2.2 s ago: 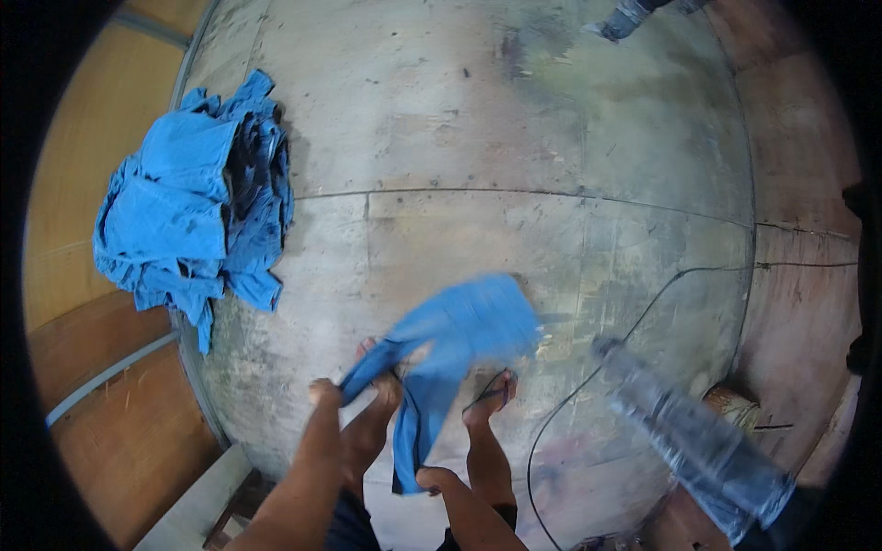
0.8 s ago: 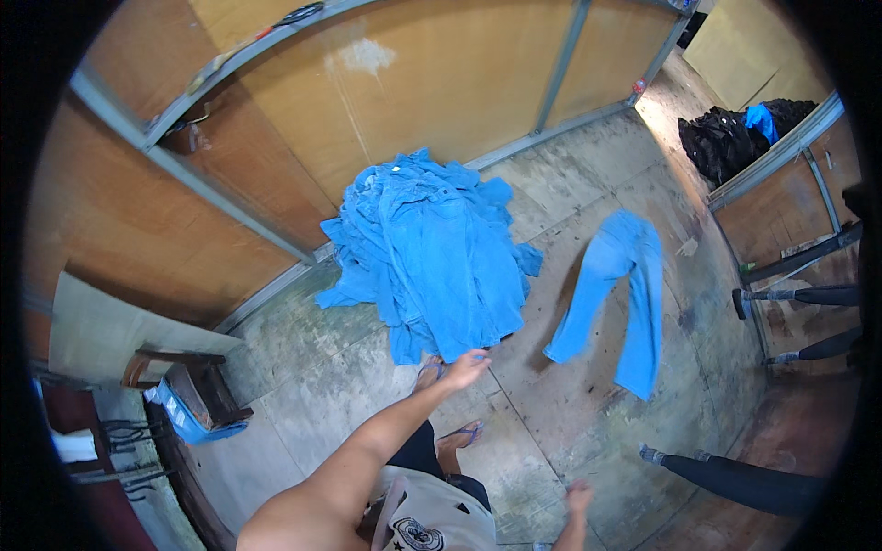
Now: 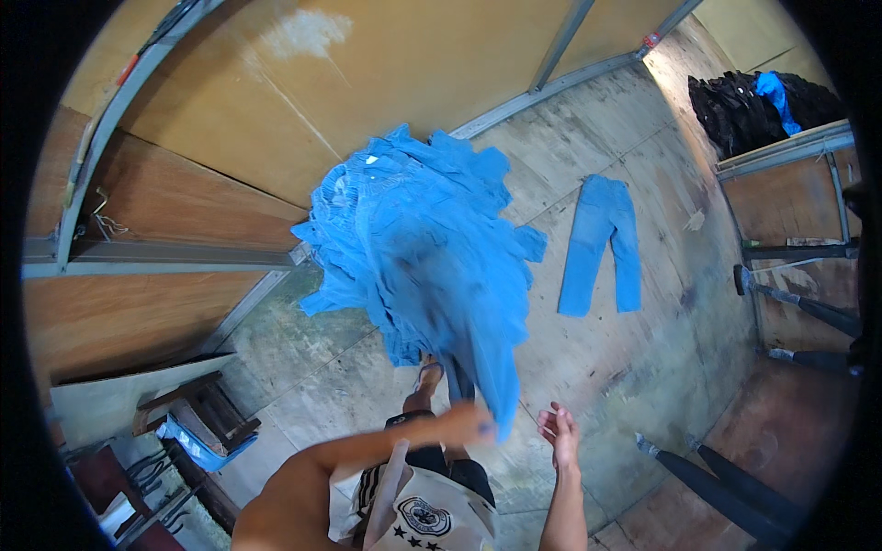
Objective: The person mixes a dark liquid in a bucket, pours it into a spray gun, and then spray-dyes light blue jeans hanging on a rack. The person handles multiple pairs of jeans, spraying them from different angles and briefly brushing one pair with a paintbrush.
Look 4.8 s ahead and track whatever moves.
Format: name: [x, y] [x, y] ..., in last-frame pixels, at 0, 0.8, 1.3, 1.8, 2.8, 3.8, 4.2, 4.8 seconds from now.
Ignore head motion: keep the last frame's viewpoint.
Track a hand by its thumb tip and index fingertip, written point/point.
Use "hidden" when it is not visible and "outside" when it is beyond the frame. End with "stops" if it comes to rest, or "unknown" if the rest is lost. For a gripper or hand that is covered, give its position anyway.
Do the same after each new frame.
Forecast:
light blue elastic-waist jeans: [448, 310] [547, 417] [538, 466] [504, 506] [480, 512] outside [484, 538] [476, 524]
left hand: [493, 437]/[483, 435] [499, 412]/[501, 406] [535, 494]/[537, 463] [468, 476]/[485, 461] [491, 495]/[492, 481] outside [515, 518]/[515, 511] [492, 525]/[490, 518]
right hand: [563, 407]/[553, 405] [517, 487]/[533, 478] [522, 520]/[551, 505] [518, 545]/[540, 536] outside/[479, 542] outside outside [477, 550]/[469, 547]

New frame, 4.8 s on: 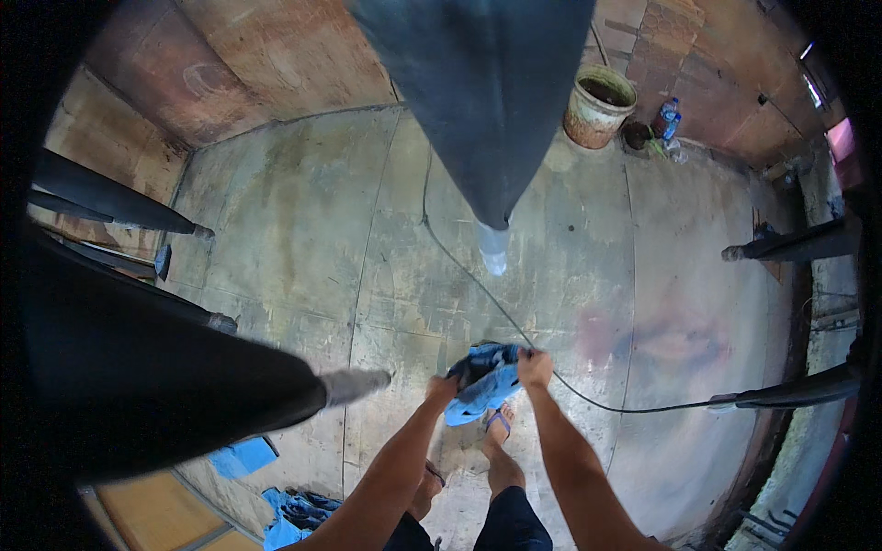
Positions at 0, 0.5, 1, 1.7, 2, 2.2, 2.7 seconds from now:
light blue elastic-waist jeans: [482, 382] [430, 395] [375, 407] [322, 371] [293, 289] hidden hidden
left hand: [458, 374]/[449, 388] [371, 409]/[380, 419] [319, 416]/[324, 421] [253, 328]/[261, 341] [171, 146]/[186, 156] unknown
right hand: [518, 347]/[526, 355] [420, 350]/[420, 345] [397, 369]/[399, 368] [459, 336]/[451, 343] [525, 72]/[510, 122] unknown

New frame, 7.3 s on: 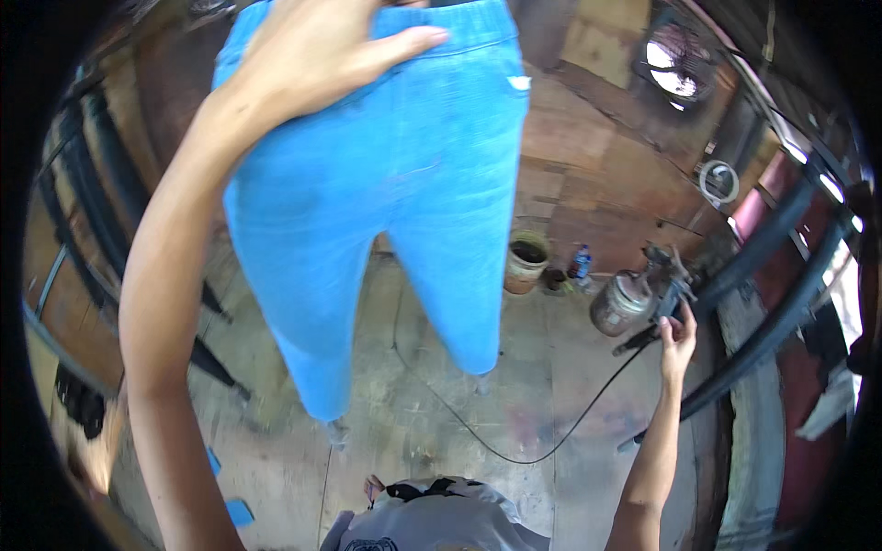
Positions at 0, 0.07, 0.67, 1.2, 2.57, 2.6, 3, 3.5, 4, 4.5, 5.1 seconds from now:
light blue elastic-waist jeans: [386, 186] [386, 194] [393, 190] [370, 177] [364, 191] stops
metal spray gun with canister: [639, 295] [639, 295] [627, 288] [668, 316] [428, 487] [428, 486] [443, 471] [520, 466] [550, 462] [541, 453] [541, 452]
left hand: [434, 26]/[399, 9] [441, 38]/[409, 12] [471, 41]/[437, 11] [416, 45]/[383, 29] [289, 145]/[258, 102] [300, 249]/[282, 212] [437, 526]/[443, 529] [495, 512]/[500, 510] [516, 498]/[524, 495] [508, 493]/[520, 490] [508, 494]/[514, 491]
right hand: [663, 322]/[679, 305] [662, 312]/[678, 296] [657, 272]/[643, 267] [709, 295]/[686, 290] [434, 477]/[458, 455] [432, 477]/[456, 455] [444, 466]/[473, 444] [525, 470]/[561, 445] [555, 470]/[591, 446] [542, 462]/[583, 439] [535, 459]/[580, 437]

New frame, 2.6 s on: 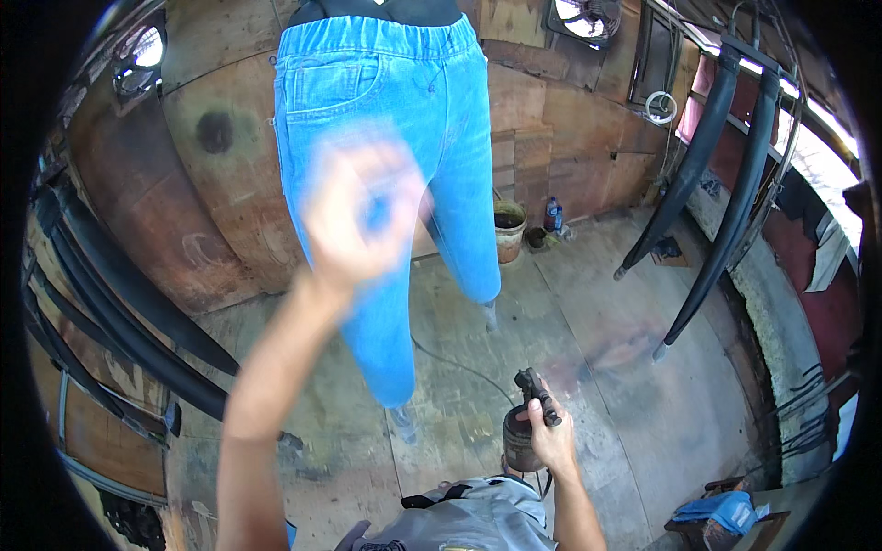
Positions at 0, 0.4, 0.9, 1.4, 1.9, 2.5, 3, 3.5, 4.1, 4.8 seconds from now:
light blue elastic-waist jeans: [413, 179] [413, 179] [413, 179] [413, 179] [413, 179] [413, 179] [413, 179] [392, 167] stops
black inflatable leg form: [400, 131] [400, 131] [400, 131] [400, 131] [400, 131] [400, 131] [400, 131] [381, 125] stops
metal spray gun with canister: [529, 417] [538, 394] [598, 359] [619, 345] [609, 340] [609, 337] [602, 343] [563, 324] [546, 313] [561, 311]
left hand: [425, 182]/[410, 153] [551, 454]/[555, 458] [592, 418]/[594, 417] [602, 401]/[606, 397] [593, 402]/[601, 395] [595, 396]/[598, 394] [382, 54]/[374, 22] [352, 21]/[270, 9] [338, 23]/[271, 9] [316, 23]/[298, 12]
right hand: [532, 402]/[541, 377] [540, 383]/[551, 360] [606, 353]/[620, 328] [628, 344]/[643, 319] [615, 341]/[635, 314] [609, 340]/[633, 311] [606, 333]/[625, 306] [564, 312]/[569, 279] [538, 286]/[541, 266] [559, 293]/[557, 271]

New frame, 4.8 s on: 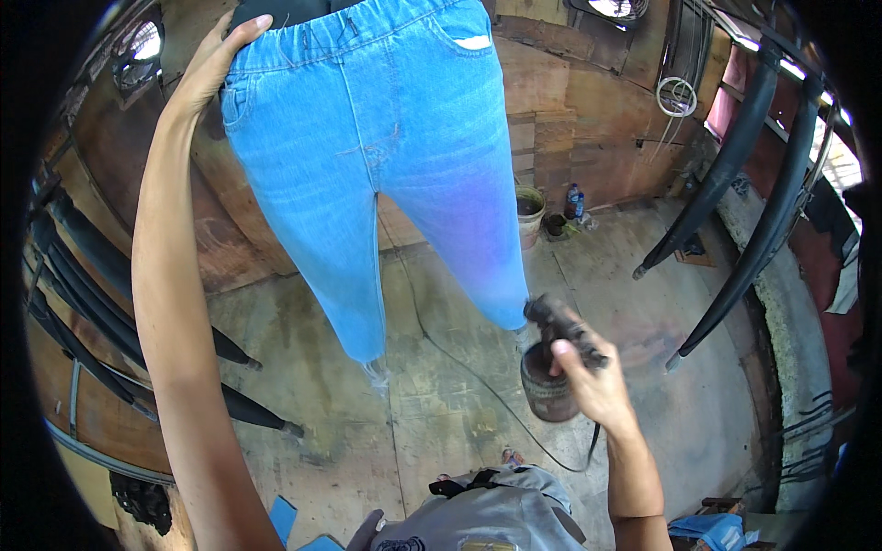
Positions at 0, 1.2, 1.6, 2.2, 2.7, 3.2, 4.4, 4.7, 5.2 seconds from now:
light blue elastic-waist jeans: [379, 165] [407, 164] [407, 169] [383, 184] [393, 198] [383, 185] [364, 197] [372, 181] [393, 157]
black inflatable leg form: [369, 117] [387, 118] [390, 135] [371, 149] [383, 160] [370, 146] [353, 141] [359, 125] [382, 102]
metal spray gun with canister: [555, 358] [481, 401] [446, 418] [488, 415] [499, 425] [493, 453] [583, 435] [591, 377] [572, 373]
left hand: [259, 23]/[254, 9] [293, 10]/[295, 0] [304, 5]/[302, 2] outside/[240, 5] outside/[251, 8] outside/[229, 7] outside outside/[273, 1] outside/[291, 2]
right hand: [553, 342]/[557, 309] [494, 408]/[497, 349] [456, 423]/[456, 370] [503, 454]/[518, 374] [510, 445]/[507, 376] [482, 442]/[477, 412] [592, 434]/[598, 382] [599, 390]/[620, 314] [579, 359]/[571, 301]

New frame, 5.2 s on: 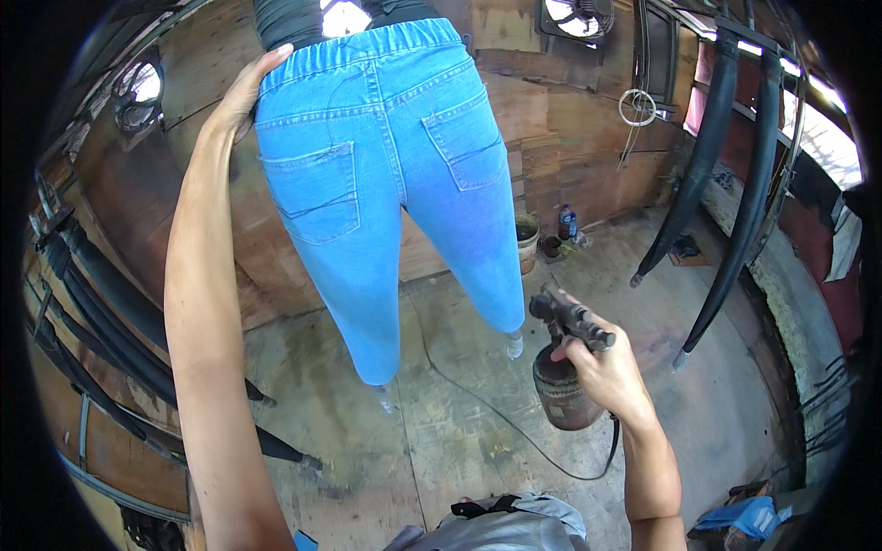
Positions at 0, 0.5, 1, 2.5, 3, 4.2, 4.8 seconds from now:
light blue elastic-waist jeans: [393, 193] [398, 184] [400, 189] [383, 209] [377, 211] [362, 215] [389, 200]
black inflatable leg form: [382, 145] [387, 138] [389, 142] [371, 158] [368, 160] [351, 165] [380, 150]
metal spray gun with canister: [566, 358] [599, 300] [638, 270] [545, 329] [536, 346] [497, 371] [503, 407]
left hand: [288, 43]/[297, 57] [280, 49]/[293, 61] [281, 46]/[292, 59] [320, 43]/[299, 61] [330, 27]/[248, 52] [314, 36]/[250, 39] [309, 46]/[271, 57]
right hand: [570, 344]/[558, 297] [621, 321]/[608, 261] [669, 285]/[655, 245] [574, 364]/[563, 291] [561, 370]/[555, 305] [511, 372]/[493, 308] [496, 390]/[482, 383]

